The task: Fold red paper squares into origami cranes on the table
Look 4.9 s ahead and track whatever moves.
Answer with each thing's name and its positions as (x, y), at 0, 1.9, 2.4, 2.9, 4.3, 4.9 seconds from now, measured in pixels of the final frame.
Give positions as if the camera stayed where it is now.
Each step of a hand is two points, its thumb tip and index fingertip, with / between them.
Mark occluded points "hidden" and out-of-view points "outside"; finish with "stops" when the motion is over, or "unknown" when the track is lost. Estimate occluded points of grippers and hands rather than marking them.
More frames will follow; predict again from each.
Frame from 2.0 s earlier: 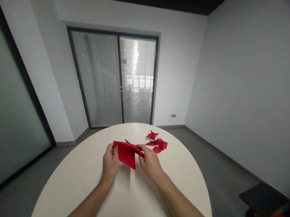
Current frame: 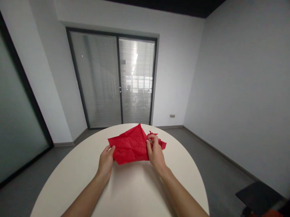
red origami paper crane: (130, 146) (102, 156) stops
red origami paper crane: (162, 145) (162, 145) (162, 145) (160, 149) (136, 157) (133, 153)
left hand: (117, 146)/(116, 144) (161, 143)/(159, 136) (163, 144)/(156, 137) (160, 151)/(160, 148) (136, 152)/(137, 151) (124, 144)/(124, 146)

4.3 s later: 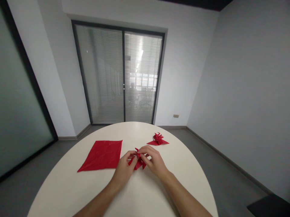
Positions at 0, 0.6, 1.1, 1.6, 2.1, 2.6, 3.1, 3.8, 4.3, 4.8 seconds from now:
red origami paper crane: (139, 160) (135, 156) (137, 165) (143, 170) (138, 164) (138, 157) (139, 153) (137, 154) (134, 155) (137, 159)
left hand: (139, 156)/(139, 154) (126, 146)/(125, 148) (135, 152)/(134, 151) (141, 159)/(139, 162) (138, 153)/(137, 157) (143, 161)/(140, 150) (140, 156)/(138, 150) (137, 151)/(136, 150) (133, 149)/(131, 150) (138, 152)/(135, 155)
right hand: (141, 154)/(138, 154) (142, 156)/(138, 156) (142, 154)/(139, 155) (144, 149)/(142, 151) (145, 148)/(142, 149) (141, 153)/(145, 140) (139, 152)/(139, 151) (139, 160)/(140, 156) (139, 159)/(138, 161) (139, 154)/(139, 151)

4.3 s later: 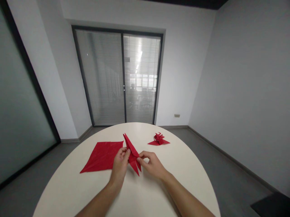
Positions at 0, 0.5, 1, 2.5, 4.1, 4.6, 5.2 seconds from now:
red origami paper crane: (133, 155) (136, 158) (135, 156) (142, 154) (144, 157) (140, 156) (138, 156)
left hand: (132, 149)/(130, 150) (137, 152)/(134, 154) (135, 152)/(133, 152) (142, 157)/(138, 155) (138, 157)/(139, 156) (135, 154)/(134, 150) (127, 146)/(127, 147)
right hand: (138, 158)/(137, 160) (138, 154)/(138, 151) (138, 153)/(139, 151) (149, 145)/(149, 144) unknown

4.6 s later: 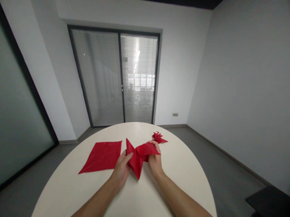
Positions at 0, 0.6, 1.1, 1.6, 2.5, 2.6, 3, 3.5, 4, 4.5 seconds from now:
red origami paper crane: (139, 156) (137, 155) (132, 151) (142, 156) (143, 140) (135, 130) (110, 142) (102, 158) stops
red origami paper crane: (159, 140) (159, 140) (159, 140) (159, 140) (159, 140) (159, 140) (159, 140) (155, 140) (145, 157) (139, 161)
left hand: (134, 153)/(133, 150) (126, 146)/(126, 147) (124, 145)/(125, 145) (129, 150)/(131, 146) (129, 143)/(127, 139) (123, 139)/(121, 133) (101, 143)/(98, 144) unknown
right hand: (148, 147)/(149, 144) (150, 145)/(154, 142) (142, 148)/(140, 142) (148, 148)/(146, 143) (153, 134)/(153, 133) (148, 131)/(148, 130) (134, 148)/(128, 146) (157, 144)/(158, 137) (148, 152)/(145, 153) (140, 155)/(140, 154)

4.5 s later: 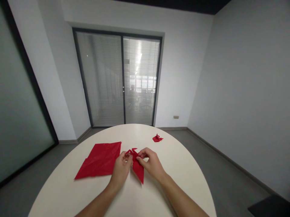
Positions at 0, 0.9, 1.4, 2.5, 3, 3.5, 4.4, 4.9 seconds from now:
red origami paper crane: (137, 164) (136, 156) (133, 154) (135, 174) (133, 164) (135, 162) (138, 159) (140, 160)
left hand: (134, 155)/(132, 156) (134, 155)/(133, 154) (135, 155)/(134, 156) (139, 161)/(139, 161) (133, 154)/(130, 155) (134, 154)/(131, 155) (135, 153)/(134, 154) (135, 155)/(134, 157)
right hand: (138, 158)/(138, 156) (134, 166)/(133, 147) (134, 163)/(132, 148) (139, 153)/(140, 146) (132, 172)/(134, 152) (138, 156)/(135, 154) (144, 149)/(142, 151) (147, 147)/(146, 148)

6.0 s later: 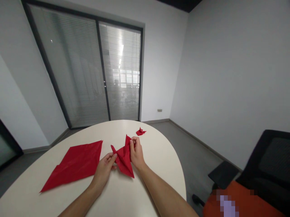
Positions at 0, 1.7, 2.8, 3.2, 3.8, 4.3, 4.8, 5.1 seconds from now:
red origami paper crane: (124, 157) (111, 147) (118, 145) (114, 143) (111, 144) (109, 148) (107, 145) (108, 145)
left hand: (120, 154)/(118, 156) (104, 150)/(105, 149) (101, 157)/(105, 149) (101, 152)/(102, 150) (111, 154)/(110, 151) (110, 153)/(108, 146) (106, 151)/(106, 149) (104, 152)/(102, 149)
right hand: (132, 140)/(130, 141) (114, 147)/(117, 140) (124, 138)/(123, 137) (123, 138)/(124, 132) (119, 142)/(117, 143) (116, 152)/(113, 142) (119, 143)/(115, 146) (118, 145)/(116, 144)

